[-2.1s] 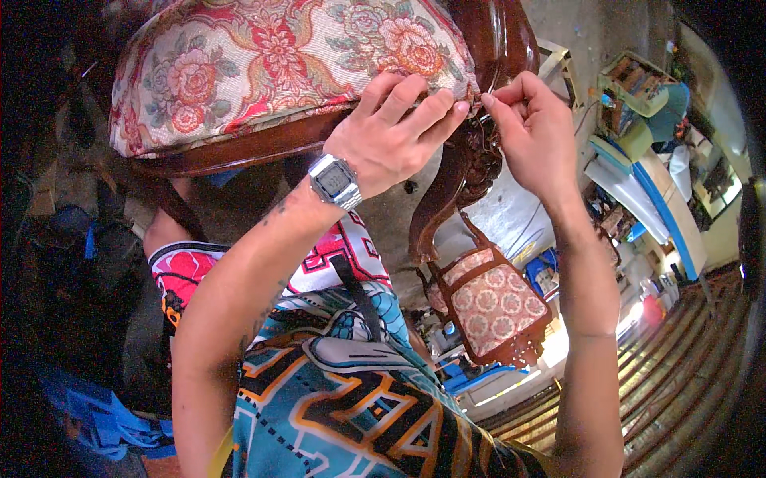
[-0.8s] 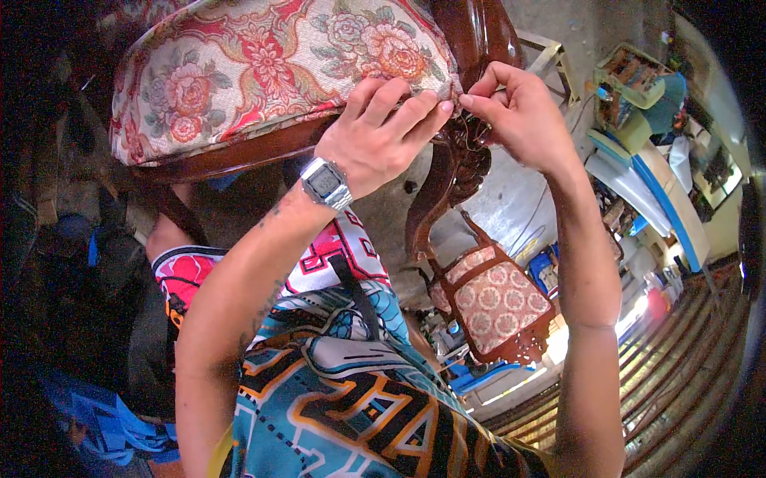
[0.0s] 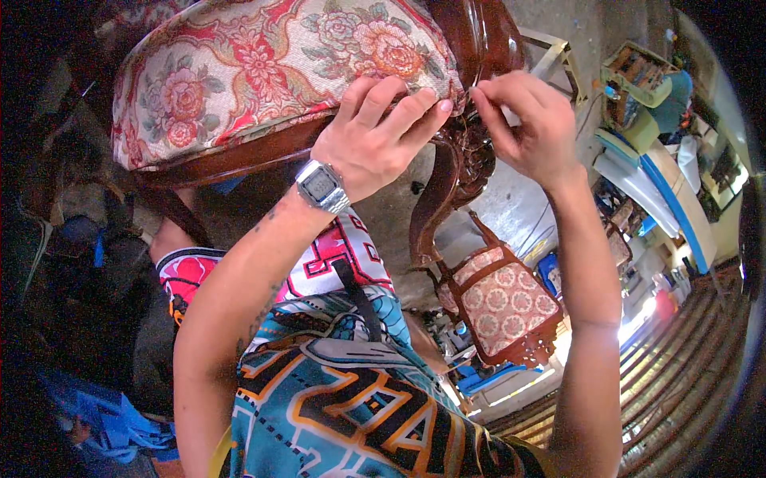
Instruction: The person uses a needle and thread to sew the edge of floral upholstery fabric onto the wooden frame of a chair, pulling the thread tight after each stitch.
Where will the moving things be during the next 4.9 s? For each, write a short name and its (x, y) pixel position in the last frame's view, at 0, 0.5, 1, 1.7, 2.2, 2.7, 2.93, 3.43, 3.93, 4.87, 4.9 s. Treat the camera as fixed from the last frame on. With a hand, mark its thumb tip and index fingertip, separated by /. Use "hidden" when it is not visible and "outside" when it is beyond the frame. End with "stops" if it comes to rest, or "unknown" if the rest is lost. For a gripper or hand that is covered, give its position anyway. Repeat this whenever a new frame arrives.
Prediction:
curved needle with thread: (470, 93) (465, 92) (445, 87) (421, 125) (411, 122) (454, 216) (480, 233) (470, 223) (499, 210) (456, 103) (457, 102)
left hand: (411, 136)/(446, 109) (416, 137)/(445, 111) (425, 136)/(440, 112) (413, 148)/(422, 137) (400, 143)/(396, 139) (420, 188)/(412, 135) (351, 137)/(372, 82) (356, 143)/(389, 105) (354, 147)/(396, 107) (361, 141)/(408, 101) (362, 141)/(409, 101)
right hand: (478, 95)/(485, 91) (468, 97)/(480, 90) (452, 98)/(460, 92) (474, 153)/(486, 142) (417, 150)/(420, 124) (444, 251)/(456, 247) (497, 248)/(486, 257) (476, 227)/(476, 240) (505, 218)/(505, 228) (459, 113)/(468, 118) (458, 114)/(467, 118)

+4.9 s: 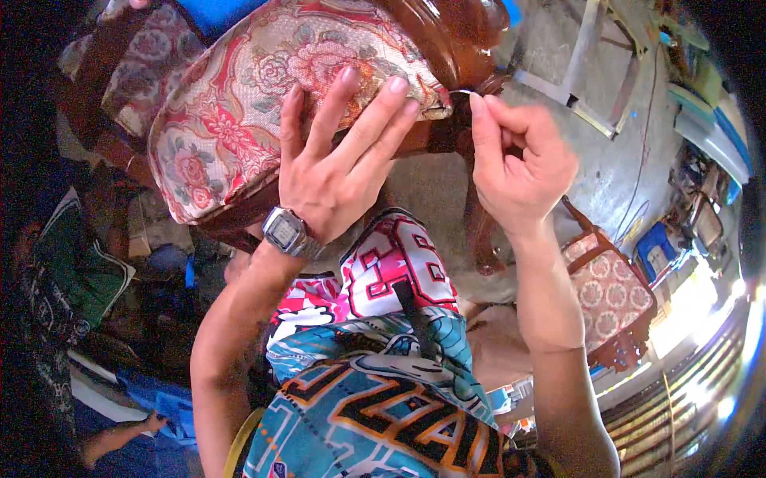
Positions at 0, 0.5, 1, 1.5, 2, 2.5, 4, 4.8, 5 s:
curved needle with thread: (462, 92) (457, 91) (445, 84) (439, 96) (468, 94) (429, 138) (533, 225) (522, 218) (519, 221)
right hand: (468, 106)/(480, 108) (468, 106)/(480, 107) (460, 86)/(473, 93) (453, 97)/(463, 95) (457, 121)/(466, 80) (451, 114)/(457, 83) (546, 238)/(534, 235) (522, 226)/(531, 243) (519, 226)/(529, 243)

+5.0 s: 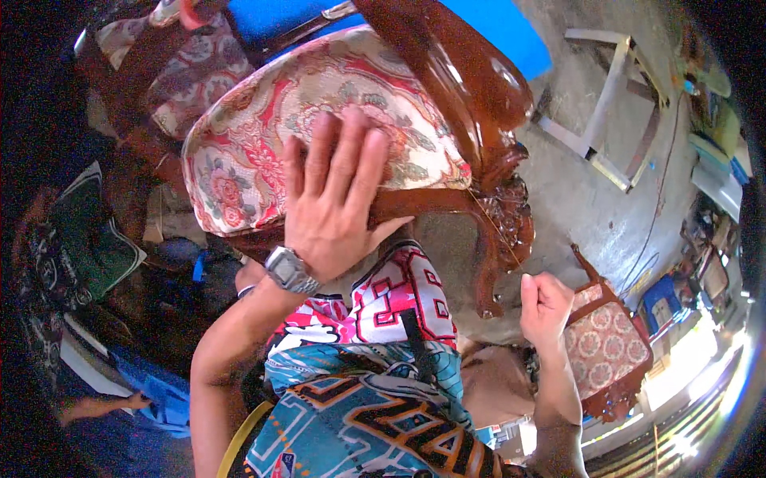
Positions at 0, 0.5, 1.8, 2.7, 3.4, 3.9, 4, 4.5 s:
curved needle with thread: (524, 274) (539, 269) (526, 264) (551, 250) (562, 254) (524, 227) (510, 209) (494, 151)
left hand: (399, 217)/(385, 132) (410, 225)/(429, 179) (397, 189)/(426, 175) (399, 285)/(406, 253) (409, 198)/(437, 176) (410, 193)/(450, 172) (411, 194)/(451, 172) (416, 196)/(454, 172)
right hand: (523, 278)/(530, 295) (535, 273)/(540, 286) (524, 268)/(528, 280) (550, 255)/(551, 266) (547, 259)/(550, 270) (540, 232)/(536, 222) (518, 207)/(520, 192) (496, 168)/(504, 159)

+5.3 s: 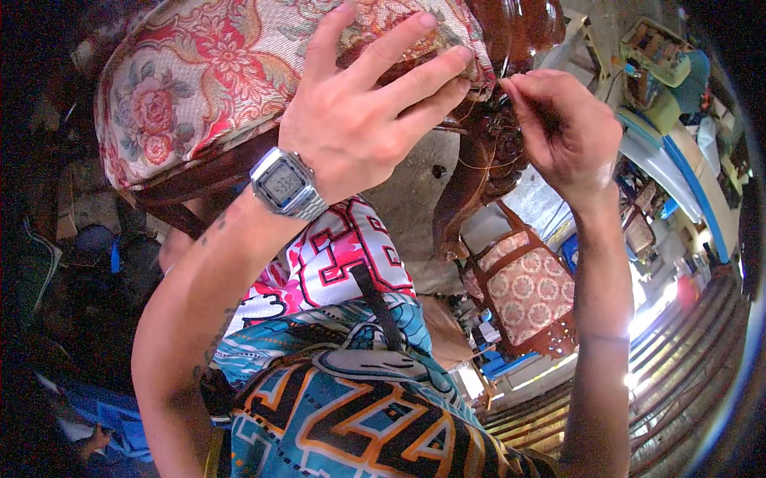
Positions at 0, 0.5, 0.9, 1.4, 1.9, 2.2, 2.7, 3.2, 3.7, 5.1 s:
curved needle with thread: (504, 73) (502, 89) (500, 95) (491, 100) (477, 100) (495, 97) (501, 102) (508, 99) (487, 94) hidden
left hand: (428, 112)/(451, 88) (426, 116)/(452, 92) (405, 116)/(454, 92) (397, 117)/(453, 94) (392, 113)/(445, 95) (393, 107)/(438, 95) (396, 104)/(434, 94) (414, 103)/(456, 94) (406, 92)/(441, 82) (420, 85)/(456, 78)
right hand: (505, 95)/(514, 83) (514, 95)/(529, 95) (510, 103)/(518, 115) (506, 101)/(509, 118) (488, 102)/(495, 110) (509, 107)/(507, 113) (486, 122)/(492, 100) (512, 117)/(526, 109) (505, 89)/(506, 87) (619, 93)/(644, 59)

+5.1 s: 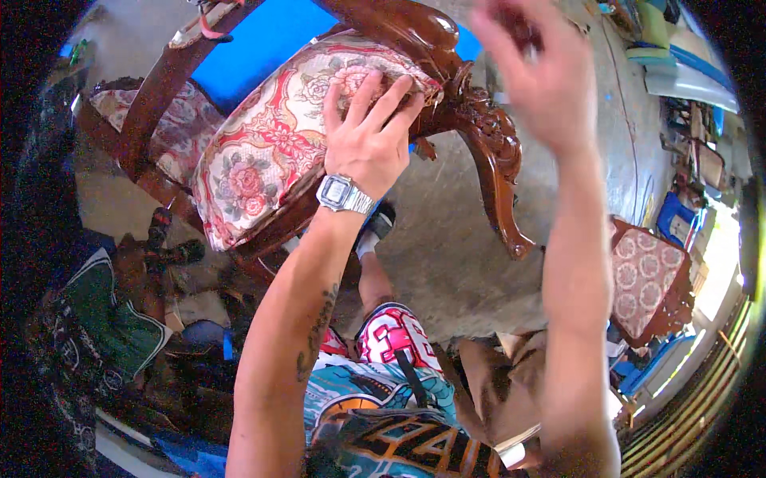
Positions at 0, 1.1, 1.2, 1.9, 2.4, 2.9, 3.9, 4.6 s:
curved needle with thread: hidden (428, 106) (429, 110) (430, 109) (431, 102) (422, 102) (421, 102) (416, 81)
left hand: (400, 117)/(418, 101) (394, 122)/(410, 105) stops
right hand: (465, 34)/(463, 1) (421, 122)/(426, 115) (427, 123)/(430, 119) (423, 121)/(424, 128) (419, 114)/(423, 122) (446, 119)/(428, 113) (446, 131)/(426, 115) (431, 131)/(416, 117)

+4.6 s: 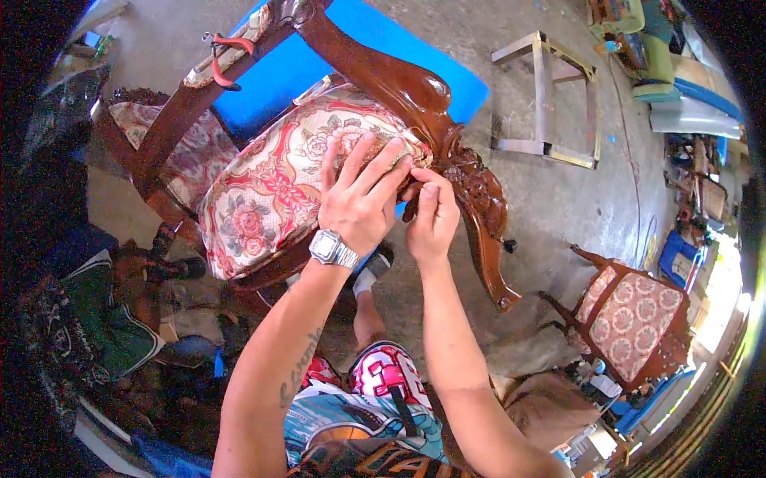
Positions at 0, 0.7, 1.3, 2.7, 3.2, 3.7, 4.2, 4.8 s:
curved needle with thread: (414, 134) (414, 153) (431, 170) (433, 269) (409, 270) (430, 276) stops
left hand: (393, 179)/(404, 161) (390, 180)/(403, 163) (394, 180)/(407, 163) (404, 188)/(407, 157) (398, 211)/(408, 226) (411, 245)/(409, 257) (384, 170)/(380, 161) (387, 164)/(387, 157)
right hand: (425, 186)/(412, 171) (433, 172)/(419, 172) (433, 194)/(437, 178) (447, 268)/(431, 278) (419, 269)/(408, 279) (436, 276)/(427, 286) (439, 273)/(429, 285) (438, 269)/(429, 278)

